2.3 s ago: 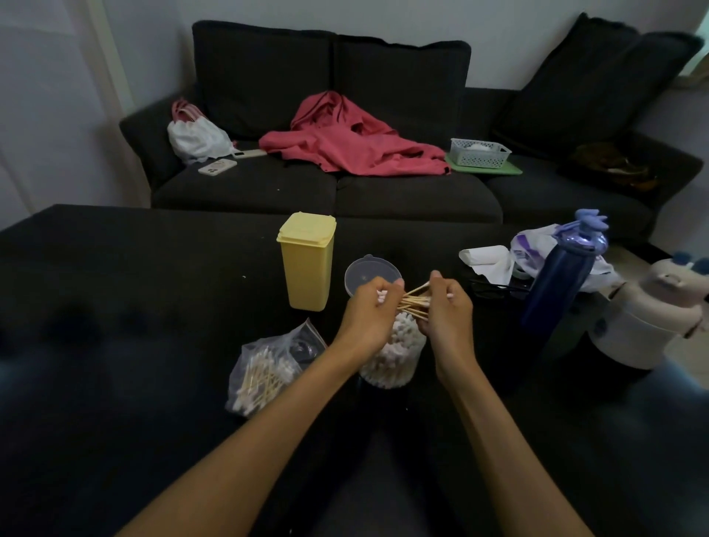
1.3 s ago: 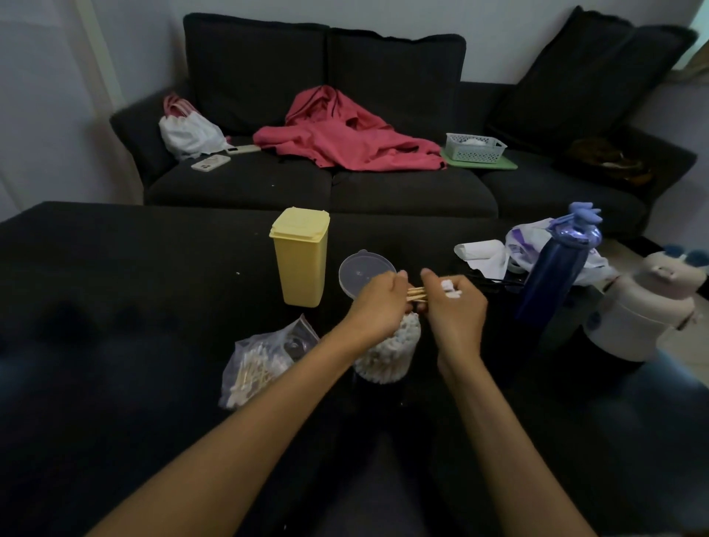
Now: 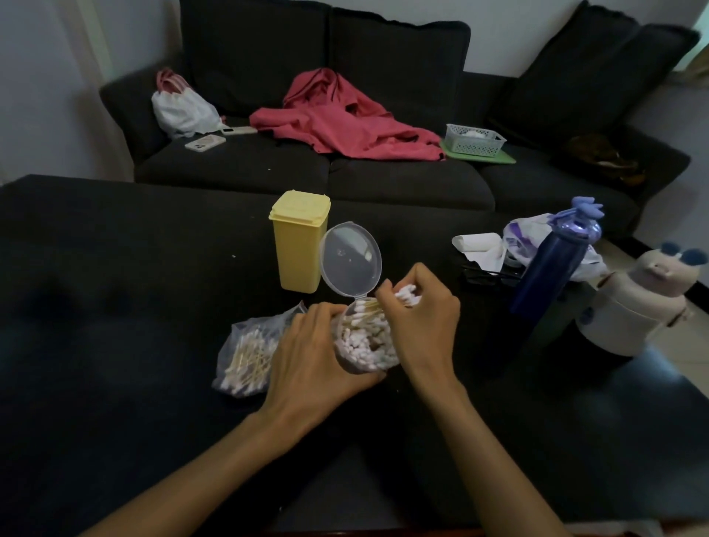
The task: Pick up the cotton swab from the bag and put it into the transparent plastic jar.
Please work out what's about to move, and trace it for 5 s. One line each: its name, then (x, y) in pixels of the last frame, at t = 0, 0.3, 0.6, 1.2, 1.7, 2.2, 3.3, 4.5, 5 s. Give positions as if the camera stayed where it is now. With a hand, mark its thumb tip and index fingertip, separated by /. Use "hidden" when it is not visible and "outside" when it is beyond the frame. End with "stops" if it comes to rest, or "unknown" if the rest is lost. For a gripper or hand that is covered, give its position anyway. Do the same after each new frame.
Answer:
transparent plastic jar with hinged lid: (366, 338) (365, 335) (356, 345) (343, 327) (347, 344) (354, 338) (312, 326) stops
clear plastic zip bag: (251, 354) (251, 354) (251, 354) (251, 354) (251, 354) (251, 354) (251, 354) (257, 351) (264, 344)
left hand: (398, 373)/(356, 310) (388, 369)/(353, 304) (395, 375)/(358, 306) (379, 348)/(356, 290) (372, 350)/(360, 305) (378, 357)/(348, 274) (284, 285)/(282, 257) (255, 356)/(273, 338) (256, 335)/(264, 336)
right hand: (385, 278)/(395, 292) (396, 288)/(402, 295) (367, 278)/(379, 292) (352, 298)/(356, 259) (345, 323)/(345, 289) (379, 307)/(372, 279) (370, 294)/(373, 289) (278, 349)/(277, 333) (283, 348)/(281, 340)

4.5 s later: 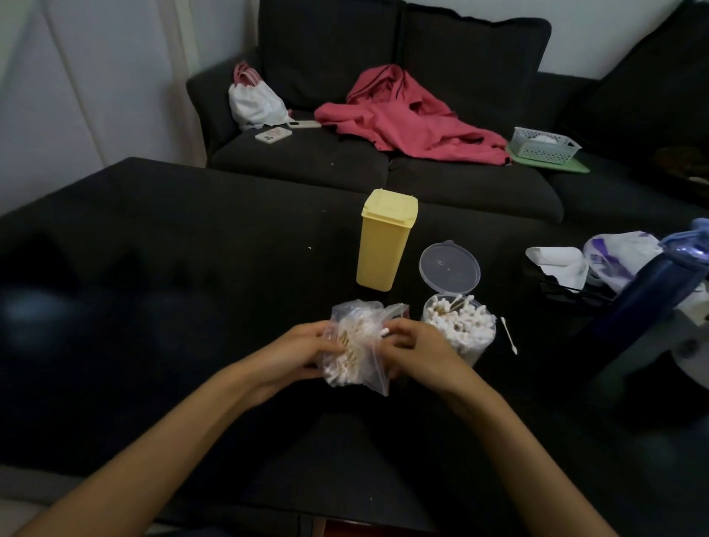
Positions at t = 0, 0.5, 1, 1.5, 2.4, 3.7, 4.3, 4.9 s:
transparent plastic jar with hinged lid: (461, 329) (461, 329) (461, 329) (461, 329) (461, 329) (469, 332) (474, 375) (473, 376)
clear plastic zip bag: (360, 345) (366, 340) (364, 331) (354, 326) (347, 343) (378, 318) stops
bunch of cotton swabs: hidden hidden (385, 337) (389, 332) (404, 327) (495, 297) (502, 333) (484, 333)
left hand: (346, 348)/(361, 333) (348, 328)/(355, 330) (348, 328)/(347, 320) (337, 322)/(338, 317) (344, 323)/(312, 311) (481, 349)/(452, 301) (455, 382)/(466, 326) (458, 385)/(470, 327)
right hand: (372, 345)/(371, 329) (377, 344)/(376, 337) (378, 342)/(372, 335) (389, 331)/(382, 324) (410, 320)/(405, 315) (502, 289)/(496, 285) (505, 325)/(498, 321) (474, 324)/(469, 319)

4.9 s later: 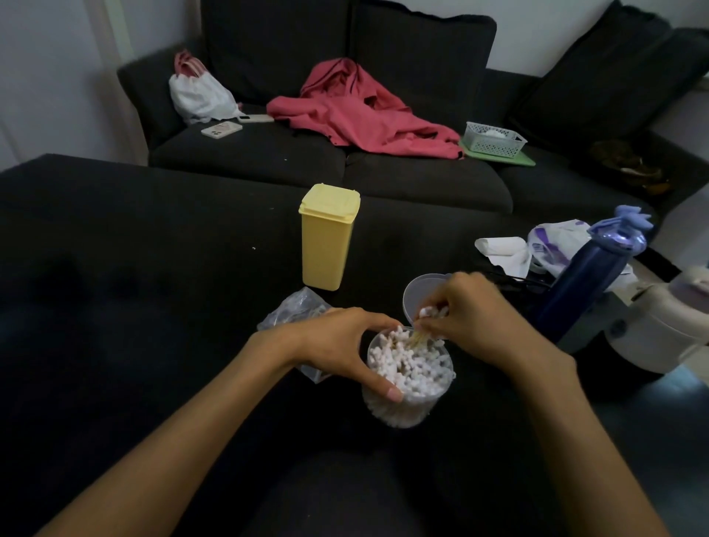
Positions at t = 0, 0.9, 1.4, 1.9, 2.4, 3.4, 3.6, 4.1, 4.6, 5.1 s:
transparent plastic jar with hinged lid: (408, 376) (415, 375) (421, 380) (409, 377) (417, 369) (404, 334) (400, 321) stops
clear plastic zip bag: (297, 317) (297, 317) (297, 317) (297, 317) (297, 317) (297, 317) (297, 317) (288, 363) (298, 357) (313, 364)
left hand: (398, 386)/(412, 324) (439, 380)/(429, 287) (426, 370)/(425, 312) (403, 341)/(407, 325) (413, 329)/(399, 302) (385, 308)/(379, 264) (308, 298)/(291, 258) (277, 370)/(283, 353) (299, 337)/(312, 339) (313, 370)/(324, 366)
right hand: (414, 321)/(410, 316) (438, 306)/(432, 315) (423, 341)/(439, 340) (414, 324)/(413, 322) (415, 317)/(417, 317) (424, 331)/(415, 312) (424, 315)/(426, 287) (337, 333)/(329, 322) (328, 345)/(322, 330) (325, 352)/(321, 333)

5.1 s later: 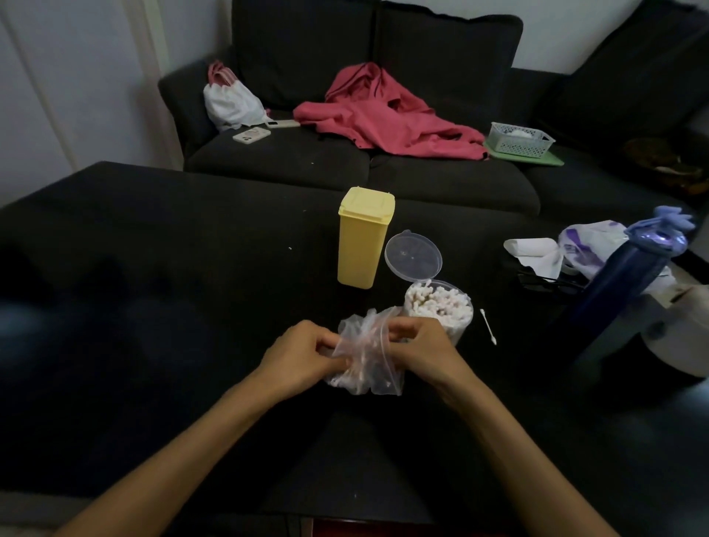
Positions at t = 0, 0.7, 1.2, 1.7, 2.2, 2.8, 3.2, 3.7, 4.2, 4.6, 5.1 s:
clear plastic zip bag: (367, 352) (370, 345) (360, 341) (347, 344) (344, 335) (367, 326) stops
bunch of cotton swabs: hidden hidden (378, 345) (385, 350) (378, 344) (424, 290) (439, 297) (449, 289) (473, 291) (475, 267) (495, 275)
left hand: (356, 361)/(366, 358) (359, 345)/(370, 328) (342, 331)/(356, 322) (328, 336)/(335, 330) (328, 317)/(320, 285) (375, 248)/(379, 273) (450, 253)/(430, 307) (447, 260)/(443, 292) (455, 267)/(453, 290) (456, 249)/(467, 276) (419, 267)/(411, 268)
right hand: (367, 345)/(362, 327) (378, 340)/(373, 330) (374, 346)/(371, 338) (387, 346)/(381, 339) (377, 342)/(371, 330) (429, 291)/(429, 275) (438, 302)/(437, 284) (464, 283)/(461, 275) (501, 262)/(468, 282) (478, 259)/(467, 250) (501, 266)/(490, 269)

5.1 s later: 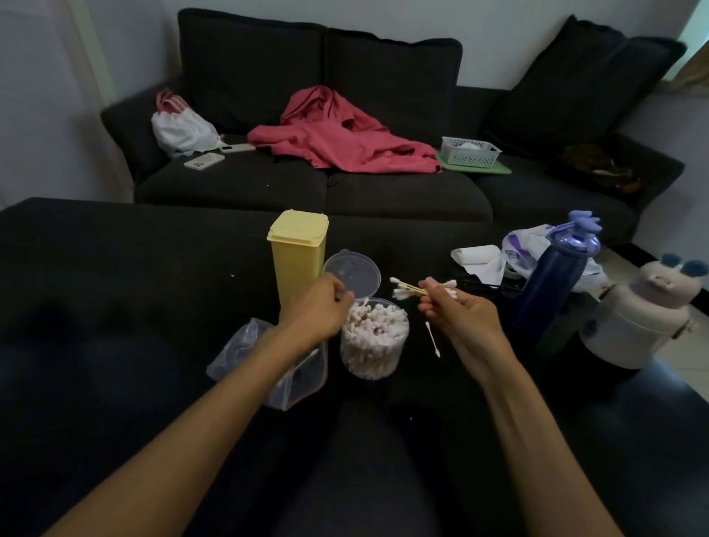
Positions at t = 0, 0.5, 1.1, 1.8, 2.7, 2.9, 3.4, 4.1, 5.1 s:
transparent plastic jar with hinged lid: (373, 340) (372, 382) (385, 380) (376, 379) (383, 386) (383, 386) (383, 386) (396, 380) (352, 369)
bunch of cotton swabs: (421, 290) (420, 319) (420, 317) (402, 339) (395, 337) (392, 342) hidden hidden hidden
left hand: (351, 287)/(345, 288) (368, 329)/(376, 317) (419, 392)/(401, 338) (401, 389)/(386, 344) (398, 316)/(402, 305) (402, 320)/(402, 311) (388, 343)/(391, 314) (395, 354)/(390, 316) (273, 310)/(285, 279)
right hand: (425, 281)/(416, 284) (423, 310)/(415, 318) (422, 314)/(414, 319) (398, 327)/(399, 337) (388, 347)/(386, 332) (402, 338)/(398, 333) (419, 320)/(417, 319) (396, 339)/(399, 328) (347, 325)/(342, 318)

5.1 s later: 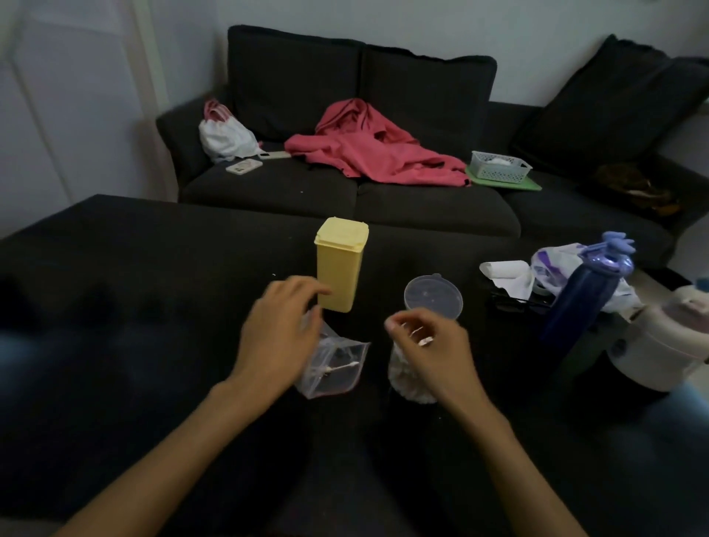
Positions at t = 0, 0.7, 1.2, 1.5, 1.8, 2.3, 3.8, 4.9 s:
transparent plastic jar with hinged lid: (411, 372) (411, 372) (411, 372) (411, 372) (411, 372) (411, 372) (411, 372) (389, 377)
clear plastic zip bag: (329, 361) (308, 362) (318, 371) (324, 359) (331, 351) (336, 356) (304, 344) (291, 344)
bunch of cotton swabs: hidden hidden hidden (332, 357) (343, 343) (346, 353) (401, 326) (417, 335)
left hand: (324, 306)/(336, 280) (299, 370)/(301, 368) (320, 379)/(312, 382) (323, 367)/(327, 368) (327, 362)/(335, 361) (329, 364)/(334, 365) (308, 330)/(259, 301) (418, 396)/(382, 335)
right hand: (389, 325)/(385, 318) (328, 374)/(323, 358) (335, 377)/(332, 368) (348, 373)/(348, 354) (341, 362)/(342, 341) (344, 354)/(342, 349) (407, 328)/(408, 322) (415, 330)/(418, 326)

